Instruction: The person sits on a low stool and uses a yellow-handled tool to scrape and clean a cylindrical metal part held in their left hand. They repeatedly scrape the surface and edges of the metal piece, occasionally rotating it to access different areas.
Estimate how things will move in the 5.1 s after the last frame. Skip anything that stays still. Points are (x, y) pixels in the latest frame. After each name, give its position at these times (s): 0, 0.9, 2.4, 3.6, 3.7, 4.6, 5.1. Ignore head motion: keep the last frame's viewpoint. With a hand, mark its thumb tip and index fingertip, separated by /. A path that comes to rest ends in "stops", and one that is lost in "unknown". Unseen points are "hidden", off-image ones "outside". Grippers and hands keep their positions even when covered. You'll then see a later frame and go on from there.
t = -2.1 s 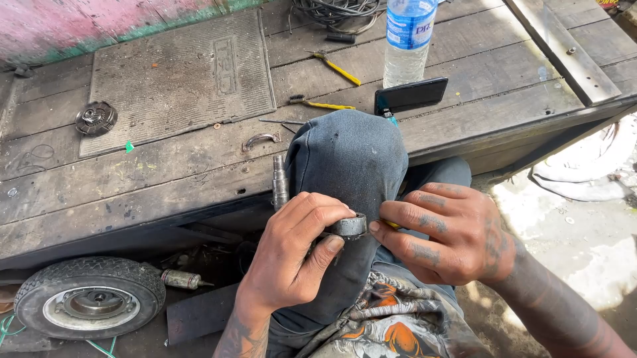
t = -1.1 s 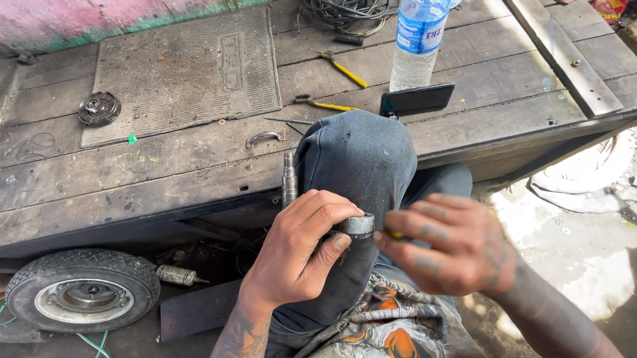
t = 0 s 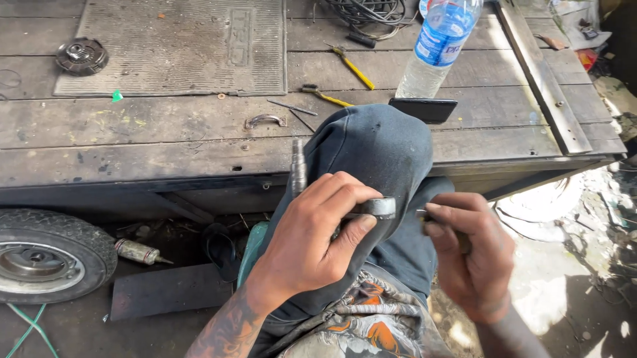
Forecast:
metal arm with ring end and shaft: (362, 210) (347, 207) (299, 178) (311, 191) (309, 189) (317, 193) (318, 193)
yellow-handled scraping knife: (443, 227) (462, 246) (346, 173) (365, 195) (349, 180) (354, 181) (377, 208)
left hand: (372, 217)/(379, 203) (366, 203)/(360, 176) (314, 194)/(313, 120) (372, 240)/(315, 129) (372, 237)/(318, 132) (375, 237)/(325, 140) (383, 243)/(328, 145)
right hand: (438, 226)/(437, 214) (467, 219)/(469, 205) (344, 181)/(345, 175) (348, 184)/(352, 182) (344, 187)/(350, 183) (353, 190)/(358, 185) (387, 190)/(391, 178)

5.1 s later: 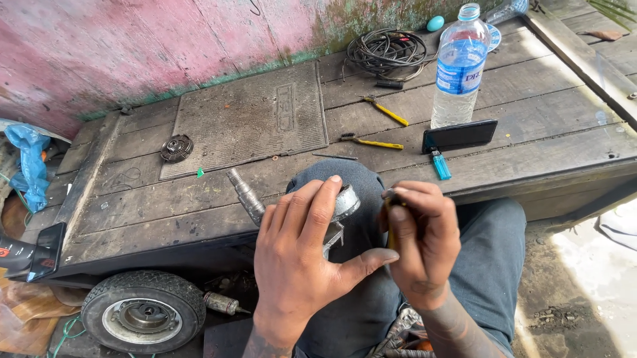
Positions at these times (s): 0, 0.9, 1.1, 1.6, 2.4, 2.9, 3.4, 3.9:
metal arm with ring end and shaft: (333, 219) (332, 226) (332, 224) (329, 231) (326, 233) (332, 237) (333, 231) (340, 230)
yellow-handled scraping knife: (391, 227) (386, 237) (389, 237) (378, 235) (365, 249) (368, 257) (373, 254) (380, 256)
left hand: (396, 255)/(336, 181) (375, 270)/(340, 188) (378, 272)/(339, 187) (382, 254)/(315, 194) (344, 258)/(321, 203) (341, 252)/(334, 210) (348, 245)/(335, 205) (358, 244)/(344, 202)
right hand: (398, 210)/(399, 199) (375, 244)/(372, 241) (369, 244)/(375, 240) (370, 247)/(378, 240) (353, 262)/(362, 255) (353, 266)/(360, 266) (358, 263)/(364, 261) (368, 260)/(374, 263)

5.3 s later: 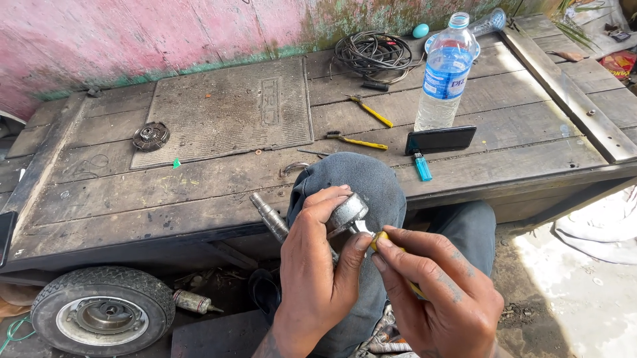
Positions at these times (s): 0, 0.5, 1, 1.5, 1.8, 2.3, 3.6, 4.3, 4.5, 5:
metal arm with ring end and shaft: (338, 221) (336, 221) (332, 215) (331, 214) (333, 213) (331, 214) (363, 235) (360, 226) stops
yellow-handled scraping knife: (383, 245) (380, 246) (374, 238) (373, 230) (371, 235) (372, 229) (395, 218) (390, 218) stops
left hand: (363, 235)/(346, 200) (358, 237)/(344, 198) (351, 226)/(339, 190) (352, 220)/(337, 189) (350, 226)/(338, 191) (352, 220)/(339, 189) (400, 269)/(377, 204) (355, 234)/(379, 197) (354, 236)/(381, 196) (360, 234)/(385, 195)
right hand: (376, 257)/(378, 251) (372, 259)/(374, 253) (367, 251)/(368, 242) (366, 242)/(369, 237) (366, 253)/(367, 245) (367, 242)/(370, 236) (405, 218)/(402, 209) (397, 216)/(395, 206) (397, 218)/(382, 201) (391, 218)/(390, 204)

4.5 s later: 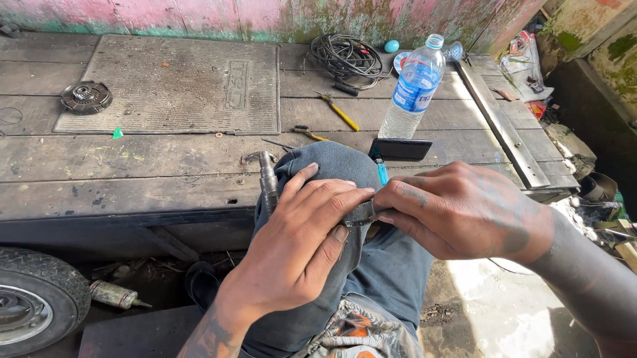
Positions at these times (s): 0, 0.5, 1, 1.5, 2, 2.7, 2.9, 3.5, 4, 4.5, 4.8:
left hand: (345, 232)/(375, 194) (348, 231)/(378, 194) (351, 229)/(377, 195) (351, 233)/(378, 195) (351, 235)/(372, 197) (359, 233)/(384, 200) stops
right hand: (384, 218)/(371, 200) (377, 218)/(377, 204) (387, 210)/(379, 197) (388, 219)/(387, 208) (381, 218)/(386, 207) (390, 235)/(416, 244) (409, 233)/(416, 229) (391, 219)/(401, 214) (381, 227)/(396, 216) (387, 218)/(409, 214) (384, 222)/(409, 215)

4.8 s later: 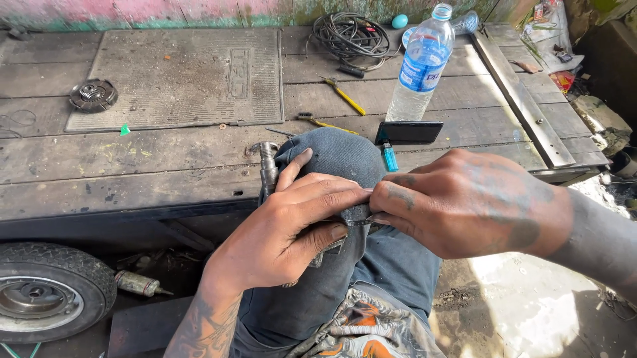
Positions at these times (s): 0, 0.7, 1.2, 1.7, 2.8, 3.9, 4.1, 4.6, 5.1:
metal arm with ring end and shaft: (348, 218) (348, 218) (351, 220) (351, 219) (350, 221) (337, 215) (322, 218) (318, 189) (323, 186)
yellow-handled scraping knife: (371, 219) (371, 218) (370, 219) (375, 217) (371, 227) (428, 176) (426, 174) (412, 177) (414, 177)
left hand: (346, 229)/(370, 194) (346, 231)/(371, 196) (348, 231)/(370, 199) (349, 231)/(371, 197) (355, 229)/(379, 193) (355, 246)/(329, 181) (339, 251)/(310, 189) (322, 222)/(318, 149) (338, 231)/(346, 181)
right hand: (376, 214)/(404, 205) (377, 219)/(402, 207) (374, 218)/(403, 208) (378, 214)/(405, 208) (375, 230)/(395, 215) (403, 181)/(402, 171) (406, 178)/(405, 169) (386, 181)/(386, 177) (389, 183)/(393, 178)

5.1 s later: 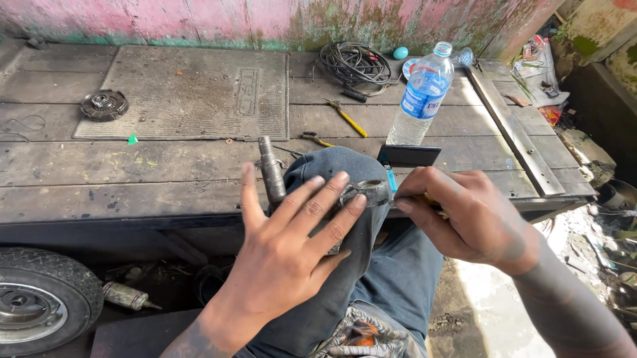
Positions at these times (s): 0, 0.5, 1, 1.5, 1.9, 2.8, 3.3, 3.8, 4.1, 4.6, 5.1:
metal arm with ring end and shaft: (340, 204) (342, 205) (345, 202) (348, 199) (349, 200) (349, 199) (351, 199) (354, 199) (353, 197) stops
yellow-handled scraping knife: (426, 200) (399, 199) (394, 198) (387, 199) (399, 198) (390, 195) (391, 199) (402, 194) (395, 195) (398, 190) (400, 183)
left hand: (352, 248)/(364, 200) (332, 245)/(363, 205) (334, 245)/(369, 200) (339, 245)/(369, 199) (339, 248)/(372, 202) (339, 243)/(369, 199) (344, 244)/(374, 198) (350, 246)/(373, 198) (354, 246)/(373, 194) (360, 243)/(370, 191) (364, 238)/(362, 190)
right hand: (402, 205)/(406, 200) (402, 202)/(405, 195) (397, 196)/(409, 191) (393, 203)/(414, 195) (406, 200)/(411, 193) (394, 200)/(404, 186) (396, 201)/(408, 193) (405, 201)/(408, 193) (402, 200)/(405, 191) (403, 198)/(409, 193) (400, 191)/(403, 191)

